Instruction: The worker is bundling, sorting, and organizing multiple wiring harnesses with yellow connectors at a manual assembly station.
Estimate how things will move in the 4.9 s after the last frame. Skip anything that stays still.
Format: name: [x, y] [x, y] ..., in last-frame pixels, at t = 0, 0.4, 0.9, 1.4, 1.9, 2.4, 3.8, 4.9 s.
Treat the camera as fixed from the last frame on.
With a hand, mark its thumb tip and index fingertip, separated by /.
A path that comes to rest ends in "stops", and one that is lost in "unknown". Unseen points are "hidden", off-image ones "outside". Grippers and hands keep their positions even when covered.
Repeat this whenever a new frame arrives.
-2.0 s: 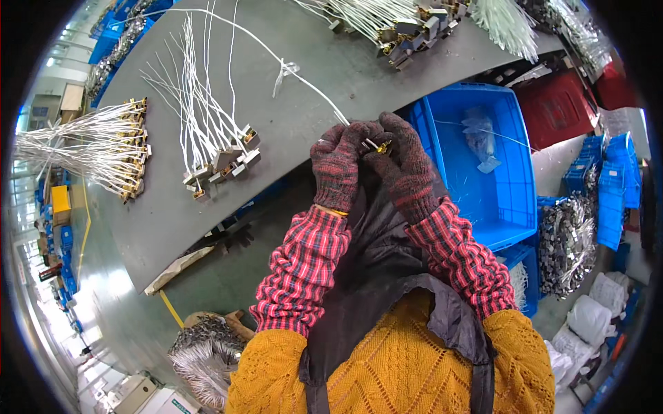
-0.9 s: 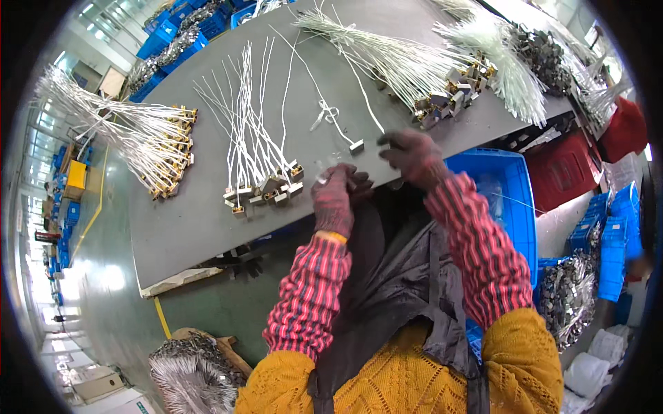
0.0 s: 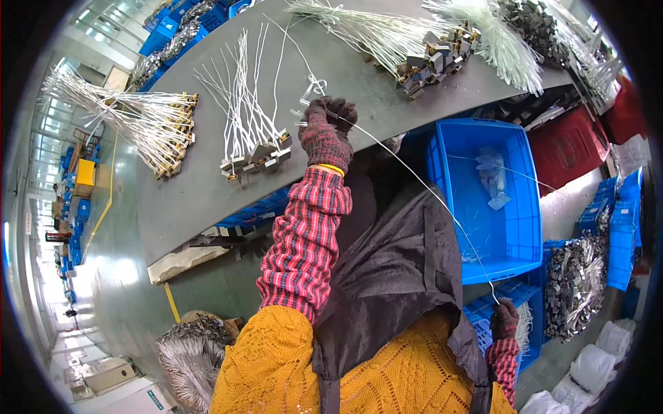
white wire with yellow connector: [427, 188] [419, 192] [320, 87] [302, 70] [313, 74] stops
white wire with yellow connector: hidden hidden hidden hidden [375, 53] [433, 185] [342, 116] [323, 63]
left hand: [318, 101]/[327, 100] [328, 104]/[340, 102] [360, 119]/[376, 127] [342, 102]/[351, 109] [344, 120]/[351, 116] [391, 116]/[403, 119] [381, 144]/[395, 146] [316, 121]/[332, 122]
right hand: [500, 306]/[499, 302] [488, 297]/[487, 294] [408, 182]/[408, 163] [355, 124]/[362, 104] [408, 82]/[411, 78] [495, 286]/[497, 277] [425, 215]/[436, 182] [420, 78]/[414, 58]

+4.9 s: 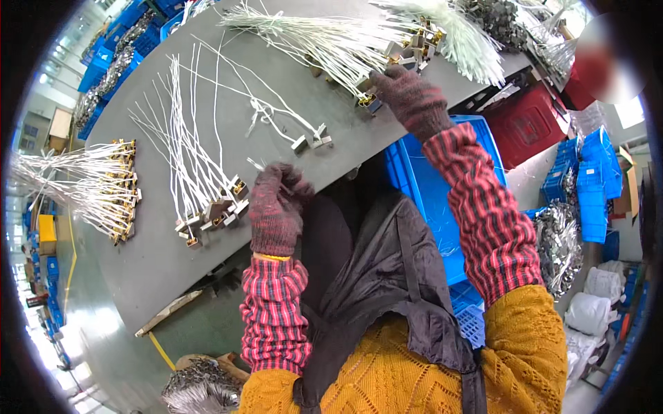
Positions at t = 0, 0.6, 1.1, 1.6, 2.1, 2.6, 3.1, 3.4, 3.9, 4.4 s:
white wire with yellow connector: [337, 60] [362, 176] [406, 226] [405, 232] [341, 178] [327, 173] [312, 162] [298, 148] [261, 119] [265, 149]
left hand: [269, 171]/[287, 167] [355, 162]/[367, 166] [293, 142]/[307, 136] [286, 142]/[299, 135] [369, 178]/[382, 180] [350, 176]/[365, 180] [352, 187]/[363, 187] [345, 183]/[357, 183] [260, 141]/[273, 137] [239, 116]/[249, 112]
right hand: [381, 97]/[373, 74] [434, 285]/[431, 277] [491, 301]/[491, 294] [490, 299]/[489, 292] [431, 230]/[425, 225] [413, 238]/[398, 222] [394, 238]/[403, 199] [361, 217]/[374, 173] [338, 197]/[349, 156] [348, 234]/[340, 199]

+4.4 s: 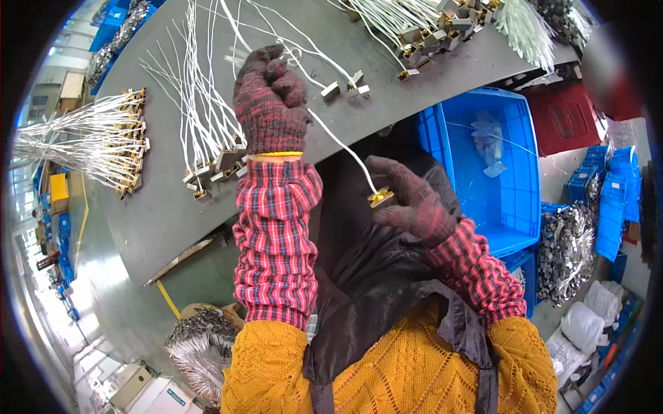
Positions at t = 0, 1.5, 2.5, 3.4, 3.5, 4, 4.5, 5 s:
white wire with yellow connector: [290, 91] [371, 117] [291, 29] hidden hidden hidden hidden hidden
white wire with yellow connector: hidden hidden [372, 46] [445, 197] [445, 198] [371, 125] [292, 83] [288, 33]
left hand: [260, 53]/[273, 50] [339, 24]/[348, 20] [358, 110]/[367, 110] [311, 83]/[323, 78] [319, 87]/[332, 81] [394, 143]/[414, 148] [371, 133]/[384, 135] [314, 99]/[326, 98]
right hand: [378, 200]/[373, 157] [376, 158]/[367, 139] [395, 136]/[391, 122] [500, 288]/[501, 279] [498, 287]/[499, 279] [433, 195]/[450, 160] [387, 168]/[401, 129] [407, 67]/[409, 56]

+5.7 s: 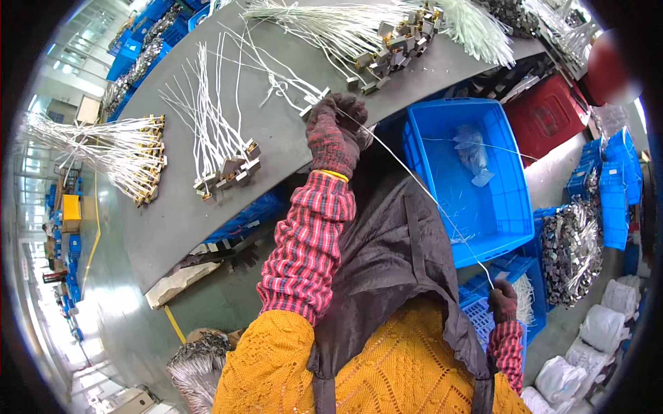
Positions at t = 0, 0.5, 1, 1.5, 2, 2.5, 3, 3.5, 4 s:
white wire with yellow connector: [417, 182] [414, 179] [354, 122] [283, 108] [267, 116] [294, 120] [289, 77] [276, 74] hidden
white wire with yellow connector: hidden hidden hidden hidden hidden hidden hidden [325, 55] [406, 172]
left hand: [327, 100]/[337, 97] [295, 95]/[303, 90] [385, 143]/[399, 148] [341, 141]/[352, 143] [243, 90]/[256, 83] [266, 83]/[279, 75] [247, 72]/[256, 75] [288, 104]/[304, 104] [337, 101]/[348, 99]
right hand: [492, 290]/[493, 283] [493, 289]/[492, 284] [420, 203]/[428, 172] [360, 173]/[367, 139] [355, 191]/[355, 161] [324, 155]/[318, 158] [333, 139]/[332, 130] [353, 105]/[349, 96] [471, 252]/[470, 248]

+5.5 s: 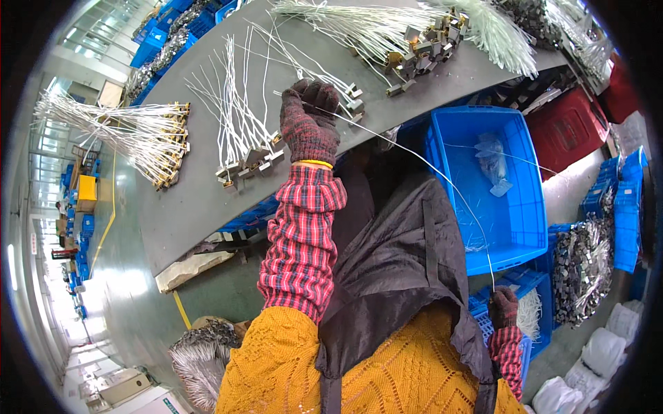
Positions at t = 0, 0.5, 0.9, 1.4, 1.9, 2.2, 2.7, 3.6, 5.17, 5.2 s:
white wire with yellow connector: [425, 162] [382, 112] [350, 118] [318, 89] [309, 88] [315, 83] stops
white tie ribbon: [301, 82] [301, 82] [301, 82] [301, 82] [301, 82] [293, 72] [365, 120] [357, 176] [361, 195] [363, 196]
left hand: [287, 91]/[303, 83] [409, 135]/[426, 146] [371, 117]/[392, 125] [366, 124]/[380, 129] [288, 95]/[280, 94] [269, 77]/[270, 71] [314, 128]/[312, 112] [342, 195]/[346, 188] [302, 192]/[306, 210] [307, 189]/[311, 207]
right hand: [497, 292]/[495, 290] [443, 215]/[438, 210] [432, 187]/[427, 171] [384, 141]/[388, 126] [367, 91]/[370, 80] [362, 93]/[365, 80] [351, 127]/[343, 135] [476, 116]/[470, 123] [417, 165]/[418, 156] [420, 165]/[421, 156]

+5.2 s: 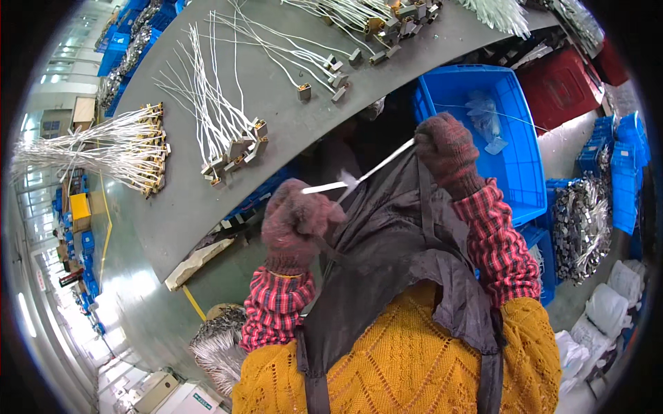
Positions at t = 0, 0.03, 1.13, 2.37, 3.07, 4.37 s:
loose bunch of white wires with connectors: [215, 112] [215, 112] [215, 112] [201, 103] [144, 62] [158, 95]
left hand: [297, 190]/[304, 208] [302, 187]/[309, 204] [187, 180]/[191, 175] [203, 91]/[199, 82] [127, 47]/[117, 32] [114, 22]/[117, 19]
right hand: [414, 142]/[414, 133] [417, 141]/[417, 132] [340, 38]/[331, 53] [217, 126]/[219, 124] [144, 96]/[150, 81] [144, 99]/[139, 86]

